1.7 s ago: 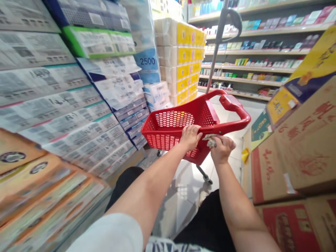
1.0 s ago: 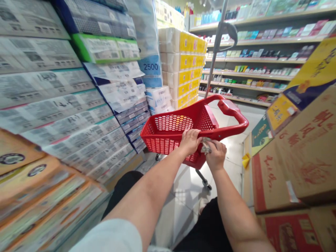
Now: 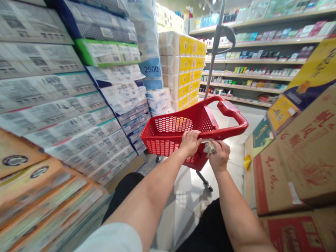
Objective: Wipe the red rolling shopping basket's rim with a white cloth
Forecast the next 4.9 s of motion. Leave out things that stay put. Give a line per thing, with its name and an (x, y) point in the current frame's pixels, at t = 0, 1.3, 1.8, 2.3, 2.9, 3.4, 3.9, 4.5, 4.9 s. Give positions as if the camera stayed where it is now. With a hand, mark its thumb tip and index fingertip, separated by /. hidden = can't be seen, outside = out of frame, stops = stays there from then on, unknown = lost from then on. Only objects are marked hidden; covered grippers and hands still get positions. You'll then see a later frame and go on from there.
white cloth: (209, 147) (206, 148) (202, 149) (205, 148) (203, 149) (202, 149) (205, 148) (208, 146) (211, 137)
right hand: (212, 148)/(210, 142) (210, 149)/(208, 142) (208, 149)/(207, 145) (209, 149)/(206, 144) (204, 151)/(204, 145) (207, 148)/(205, 142) (207, 147)/(204, 143) (211, 145)/(207, 140) (211, 144)/(213, 135)

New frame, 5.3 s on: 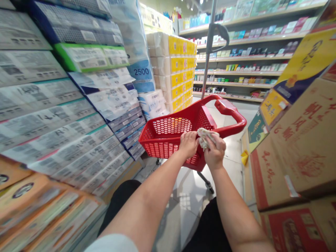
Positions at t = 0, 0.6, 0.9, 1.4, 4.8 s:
white cloth: (205, 138) (211, 138) (211, 140) (200, 144) (196, 159)
right hand: (210, 143)/(208, 136) (211, 144)/(210, 138) (211, 144)/(209, 137) (204, 145)/(202, 142) (197, 154)/(194, 148)

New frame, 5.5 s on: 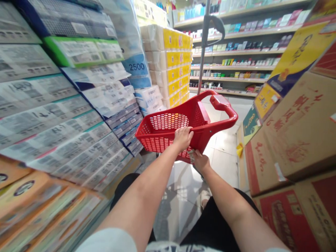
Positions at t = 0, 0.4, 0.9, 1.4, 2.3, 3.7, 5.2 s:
red rolling shopping basket: (184, 129) (183, 129) (182, 129) (182, 129) (196, 130) (200, 120) (201, 119)
white cloth: (192, 157) (194, 163) (194, 148) (198, 143) (224, 143) (205, 126) hidden
left hand: (192, 132)/(192, 129) (192, 133)/(192, 130) (191, 133)/(191, 130) (190, 134)/(191, 130) (216, 133)/(216, 137) (195, 127)/(198, 119) (191, 125)/(197, 126)
right hand: (193, 157)/(191, 154) (194, 167)/(190, 163) (198, 150)/(196, 143) (205, 145)/(201, 138) (217, 140)/(227, 136) (204, 133)/(203, 126) (182, 149)/(179, 147)

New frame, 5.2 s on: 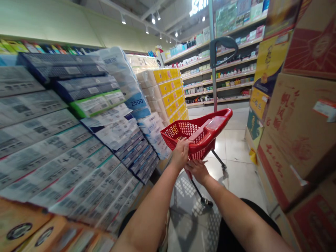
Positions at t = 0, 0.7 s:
left hand: (187, 144)/(195, 143) (174, 150)/(181, 147)
right hand: (188, 168)/(185, 166) (192, 156)/(190, 148)

